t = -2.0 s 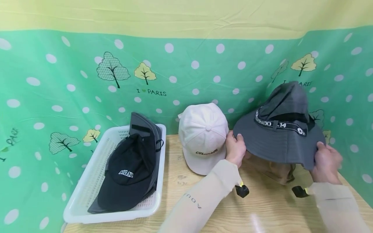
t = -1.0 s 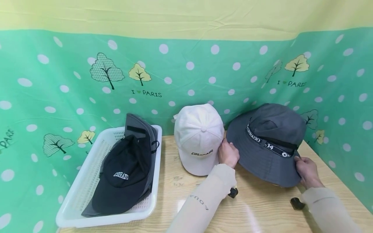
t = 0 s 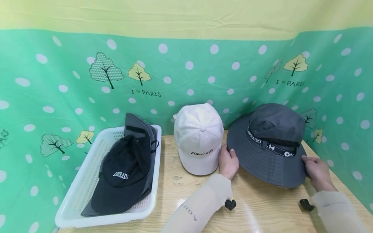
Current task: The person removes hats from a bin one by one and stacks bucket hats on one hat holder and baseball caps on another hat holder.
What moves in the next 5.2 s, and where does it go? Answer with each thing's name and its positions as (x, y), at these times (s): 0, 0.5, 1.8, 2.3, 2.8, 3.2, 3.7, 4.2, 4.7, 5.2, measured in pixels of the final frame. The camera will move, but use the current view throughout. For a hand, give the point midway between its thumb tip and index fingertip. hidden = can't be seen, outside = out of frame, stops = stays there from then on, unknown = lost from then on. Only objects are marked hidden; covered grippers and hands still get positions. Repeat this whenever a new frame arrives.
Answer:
left hand: (228, 148) (236, 157) (219, 171) (201, 169) (186, 167) (179, 170) (168, 170) (157, 171) (140, 161) (125, 157)
right hand: (304, 160) (313, 151) (248, 152) (223, 153) (197, 158) (186, 161) (171, 167) (159, 173) (153, 179) (154, 181)

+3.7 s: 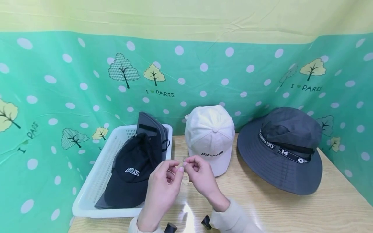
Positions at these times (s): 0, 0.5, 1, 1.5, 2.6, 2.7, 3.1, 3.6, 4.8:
black COLORADO baseball cap: (132, 172) (132, 172) (132, 172) (132, 172) (134, 173) (134, 172) (133, 167) (135, 159) (161, 150)
left hand: (179, 168) (169, 168) (152, 158) (138, 154) (135, 158) (134, 157) (128, 151) (127, 143) (149, 139)
right hand: (182, 165) (169, 171) (164, 177) (164, 179) (162, 179) (162, 179) (163, 179) (163, 179) (176, 162)

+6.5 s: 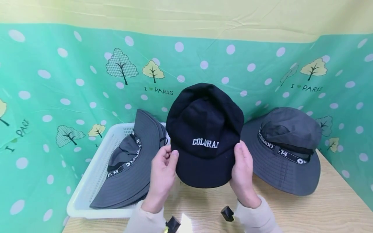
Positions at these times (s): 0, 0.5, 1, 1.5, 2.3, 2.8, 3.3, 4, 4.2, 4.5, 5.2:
black COLORADO baseball cap: (205, 135) (214, 132) (216, 131) (213, 133) (211, 141) (214, 136) (214, 122) (212, 139) (211, 140) stops
left hand: (175, 152) (186, 151) (190, 149) (190, 150) (188, 156) (188, 147) (186, 127) (187, 143) (186, 144) (185, 146) (185, 150)
right hand: (233, 143) (243, 143) (241, 140) (235, 142) (230, 150) (235, 147) (237, 133) (231, 147) (230, 149) (229, 150) (228, 152)

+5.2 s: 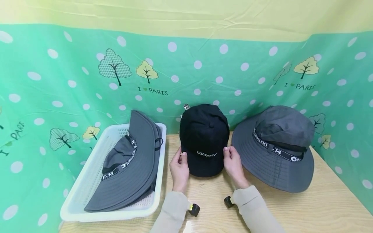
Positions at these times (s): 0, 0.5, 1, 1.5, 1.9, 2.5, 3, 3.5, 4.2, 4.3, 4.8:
left hand: (181, 150) (181, 148) (181, 150) (182, 154) (183, 155) (182, 155) (188, 152) (189, 154) (174, 161) (171, 161) (162, 161)
right hand: (224, 151) (227, 146) (225, 147) (225, 148) (226, 147) (222, 158) (219, 156) (205, 160) (180, 168) (177, 169) (164, 172)

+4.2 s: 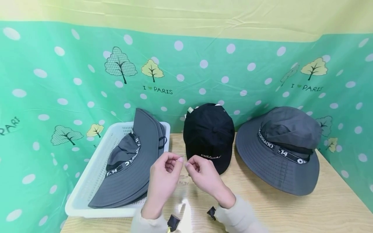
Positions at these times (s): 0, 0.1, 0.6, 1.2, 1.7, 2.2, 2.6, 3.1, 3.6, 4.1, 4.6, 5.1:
gray bucket hat with lettered band: (133, 164) (133, 164) (133, 164) (133, 164) (133, 164) (133, 163) (133, 163) (133, 162) (144, 159) (155, 150) (160, 148) (165, 146)
left hand: (178, 160) (176, 161) (167, 160) (157, 150) (157, 150) (154, 152) (154, 157) (150, 152) (152, 149) (170, 152) (167, 159) (161, 159)
right hand: (184, 168) (181, 168) (168, 172) (160, 179) (159, 180) (159, 181) (159, 181) (159, 181) (163, 167) (167, 165) (170, 164) (178, 162)

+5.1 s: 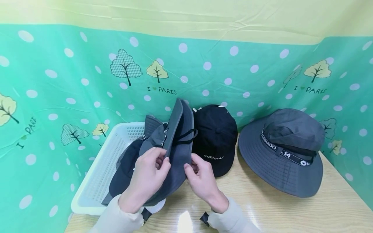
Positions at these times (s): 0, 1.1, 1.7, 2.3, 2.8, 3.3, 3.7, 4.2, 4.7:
gray bucket hat with lettered band: (169, 146) (177, 130) (185, 129) (172, 130) (161, 130) (154, 129) (154, 123) (143, 123) (142, 134)
left hand: (165, 159) (161, 156) (180, 155) (136, 151) (113, 157) (87, 156) (80, 155) (75, 160) (80, 166)
right hand: (181, 163) (194, 160) (197, 161) (196, 156) (191, 161) (191, 160) (190, 160) (189, 160) (193, 153)

